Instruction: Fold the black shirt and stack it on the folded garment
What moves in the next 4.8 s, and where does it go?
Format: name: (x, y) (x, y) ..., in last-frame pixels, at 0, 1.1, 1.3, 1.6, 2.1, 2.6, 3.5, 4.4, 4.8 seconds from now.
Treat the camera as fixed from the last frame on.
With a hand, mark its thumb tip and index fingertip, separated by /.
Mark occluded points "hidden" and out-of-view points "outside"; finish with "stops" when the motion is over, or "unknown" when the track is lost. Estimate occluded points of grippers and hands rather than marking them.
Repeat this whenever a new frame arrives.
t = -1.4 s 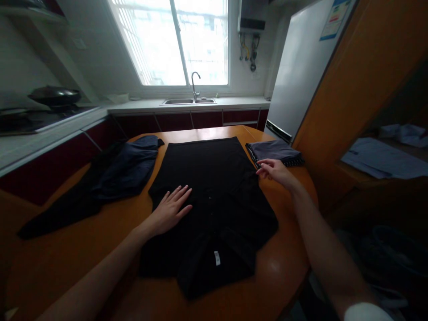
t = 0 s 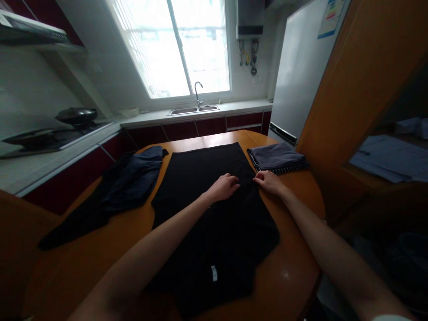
left hand: (239, 186)/(239, 184) (282, 273)/(283, 232) (282, 285)/(284, 243) (219, 215)/(228, 205) (159, 197)/(165, 194) (183, 207)/(190, 205) (177, 203)/(183, 202) (179, 204)/(185, 203) (180, 205)/(186, 204)
right hand: (254, 179)/(256, 181) (254, 180)/(257, 181) (254, 181)/(257, 182) (257, 171)/(257, 176) (242, 186)/(241, 187) (247, 181)/(248, 181) (247, 177)/(249, 178) (229, 201)/(233, 204) (238, 185)/(238, 179)

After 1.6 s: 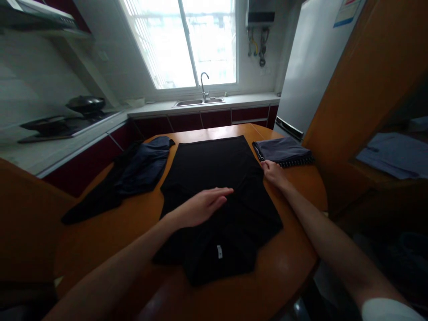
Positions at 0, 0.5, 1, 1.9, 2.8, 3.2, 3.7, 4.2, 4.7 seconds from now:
left hand: (226, 200)/(234, 192) (168, 183)/(173, 180) (190, 192)/(197, 191) (185, 189)/(190, 189) (187, 190)/(192, 190) (187, 191)/(192, 191) (188, 192)/(193, 189) (191, 192)/(196, 186) (194, 193)/(196, 186)
right hand: (262, 163)/(261, 168) (247, 176)/(246, 178) (251, 173)/(252, 173) (251, 168)/(253, 170) (233, 190)/(237, 193) (242, 175)/(243, 170) (232, 188)/(241, 172) (233, 185)/(239, 172) (246, 175)/(253, 165)

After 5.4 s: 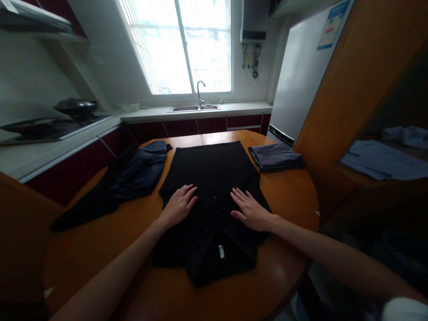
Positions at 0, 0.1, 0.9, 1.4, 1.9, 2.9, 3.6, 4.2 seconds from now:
left hand: (196, 198)/(197, 189) (196, 198)/(197, 189) (196, 198)/(198, 189) (197, 199)/(197, 189) (199, 201)/(195, 185) (187, 193)/(181, 182) (205, 209)/(208, 194) (206, 211)/(210, 196)
right hand: (231, 210)/(230, 192) (234, 205)/(234, 187) (250, 179)/(254, 171) (250, 213)/(247, 197) (233, 185)/(237, 172) (242, 175)/(248, 167) (228, 190)/(230, 179) (228, 192)/(229, 180)

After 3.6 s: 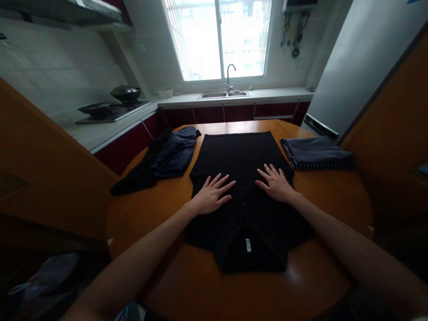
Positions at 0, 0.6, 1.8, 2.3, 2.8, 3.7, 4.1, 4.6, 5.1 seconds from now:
left hand: (231, 197)/(235, 183) (232, 200)/(237, 185) (210, 179)/(204, 170) (183, 171)/(184, 160) (218, 190)/(218, 175) (239, 254)/(251, 221) (226, 290)/(240, 238) (218, 263)/(238, 243) (220, 223)/(224, 222)
right hand: (256, 182)/(258, 170) (255, 183)/(256, 172) (277, 173)/(284, 165) (284, 170)/(286, 162) (279, 174)/(279, 164) (262, 230)/(248, 210) (286, 293)/(259, 239) (282, 267)/(263, 242) (274, 224)/(268, 220)

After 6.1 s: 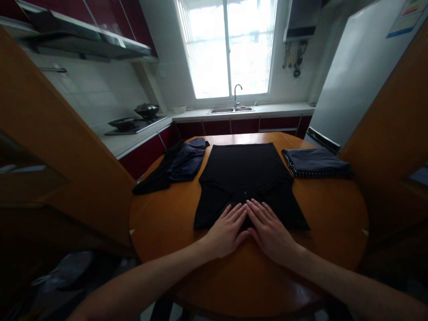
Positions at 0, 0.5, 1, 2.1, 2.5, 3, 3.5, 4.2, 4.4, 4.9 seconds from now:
left hand: (249, 232)/(252, 209) (232, 235)/(233, 209) (204, 220)/(202, 226) (204, 219)/(199, 229) (233, 225)/(239, 208) (250, 233)/(252, 207) (226, 236)/(222, 209) (221, 240)/(215, 210) (246, 235)/(244, 204) (250, 230)/(249, 205)
right hand: (252, 225)/(246, 205) (269, 230)/(267, 205) (297, 220)/(296, 225) (297, 219)/(302, 226) (269, 217)/(261, 202) (247, 227)/(245, 203) (246, 227)/(245, 203) (246, 227)/(246, 203) (248, 225)/(247, 200) (245, 227)/(241, 204)

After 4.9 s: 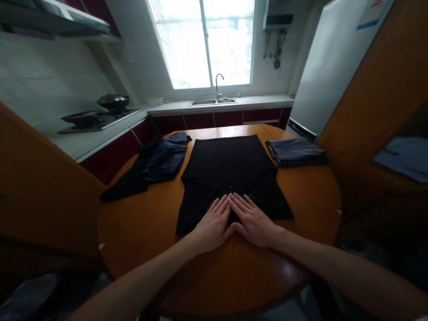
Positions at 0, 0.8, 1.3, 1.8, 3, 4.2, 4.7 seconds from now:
black polo shirt: (230, 179) (230, 179) (230, 179) (232, 180) (231, 179) (233, 188) (238, 205)
left hand: (238, 226)/(236, 201) (237, 225)/(234, 200) (205, 229)/(213, 207) (178, 236)/(193, 227) (182, 228)/(195, 221) (178, 244)/(189, 236) (168, 262)/(181, 255)
right hand: (233, 224)/(227, 200) (261, 222)/(260, 196) (272, 219)/(267, 197) (287, 221)/(273, 212) (291, 215)/(278, 213) (303, 229)/(290, 226) (326, 245)/(314, 237)

